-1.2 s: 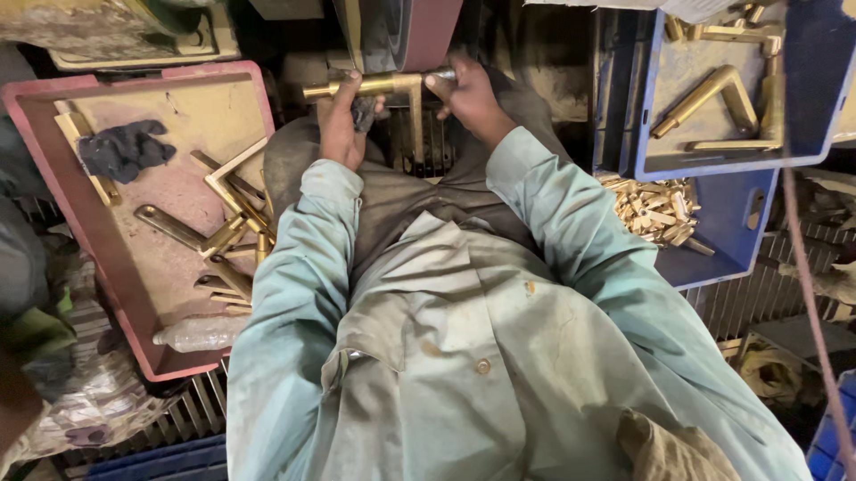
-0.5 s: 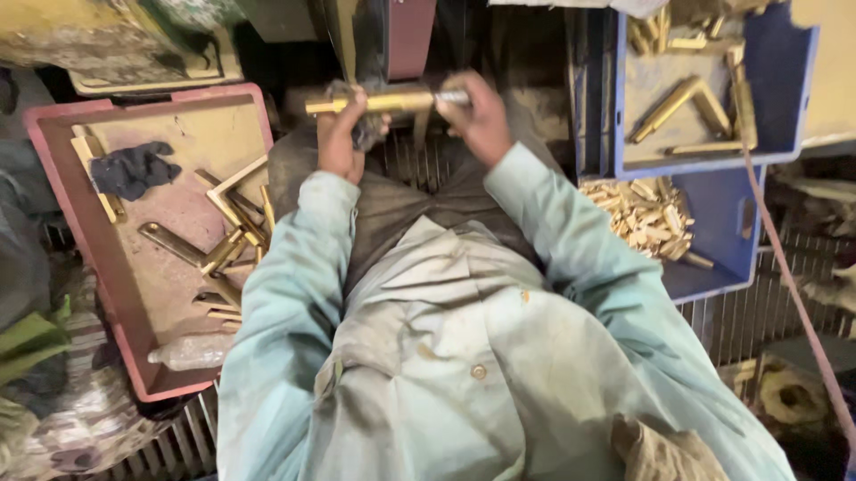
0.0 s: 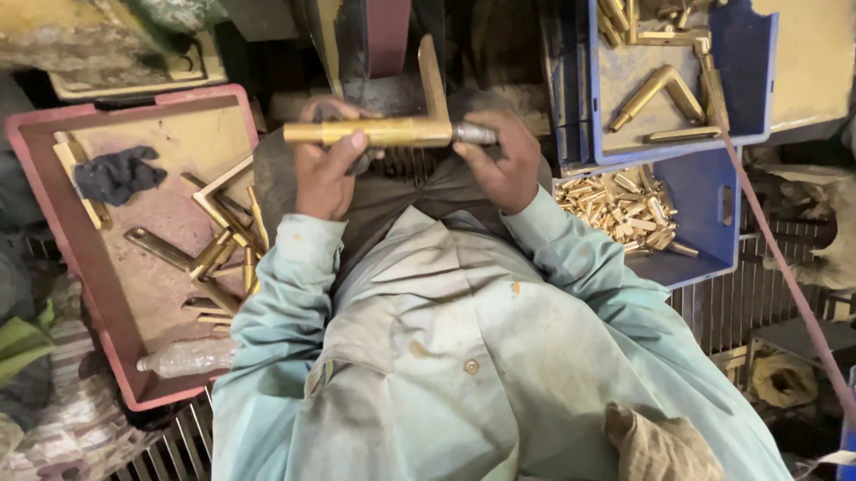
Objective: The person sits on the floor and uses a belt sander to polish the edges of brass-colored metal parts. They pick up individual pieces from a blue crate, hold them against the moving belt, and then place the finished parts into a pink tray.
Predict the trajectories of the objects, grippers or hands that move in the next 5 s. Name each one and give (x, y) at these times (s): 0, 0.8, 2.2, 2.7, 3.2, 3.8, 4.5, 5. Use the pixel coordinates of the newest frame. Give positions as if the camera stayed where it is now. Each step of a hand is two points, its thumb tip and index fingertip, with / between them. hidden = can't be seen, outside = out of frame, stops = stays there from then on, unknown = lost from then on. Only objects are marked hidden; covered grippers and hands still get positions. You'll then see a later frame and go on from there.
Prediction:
L-shaped brass handle with steel end: (391, 132) (368, 97) (364, 98) (360, 102) (358, 94) (357, 96) (361, 92) (360, 85)
left hand: (362, 134)/(348, 113) (345, 92)/(337, 88) (335, 97)/(327, 88) (330, 89)/(336, 96) (329, 90)/(322, 83) (331, 86)/(331, 93) (336, 89)/(336, 87) (342, 93)/(327, 74)
right hand: (458, 148)/(472, 122) (417, 96)/(422, 89) (413, 95)/(414, 83) (403, 82)/(403, 83) (405, 85)/(408, 77) (403, 71)/(412, 84) (408, 71)/(410, 72) (416, 81)/(417, 66)

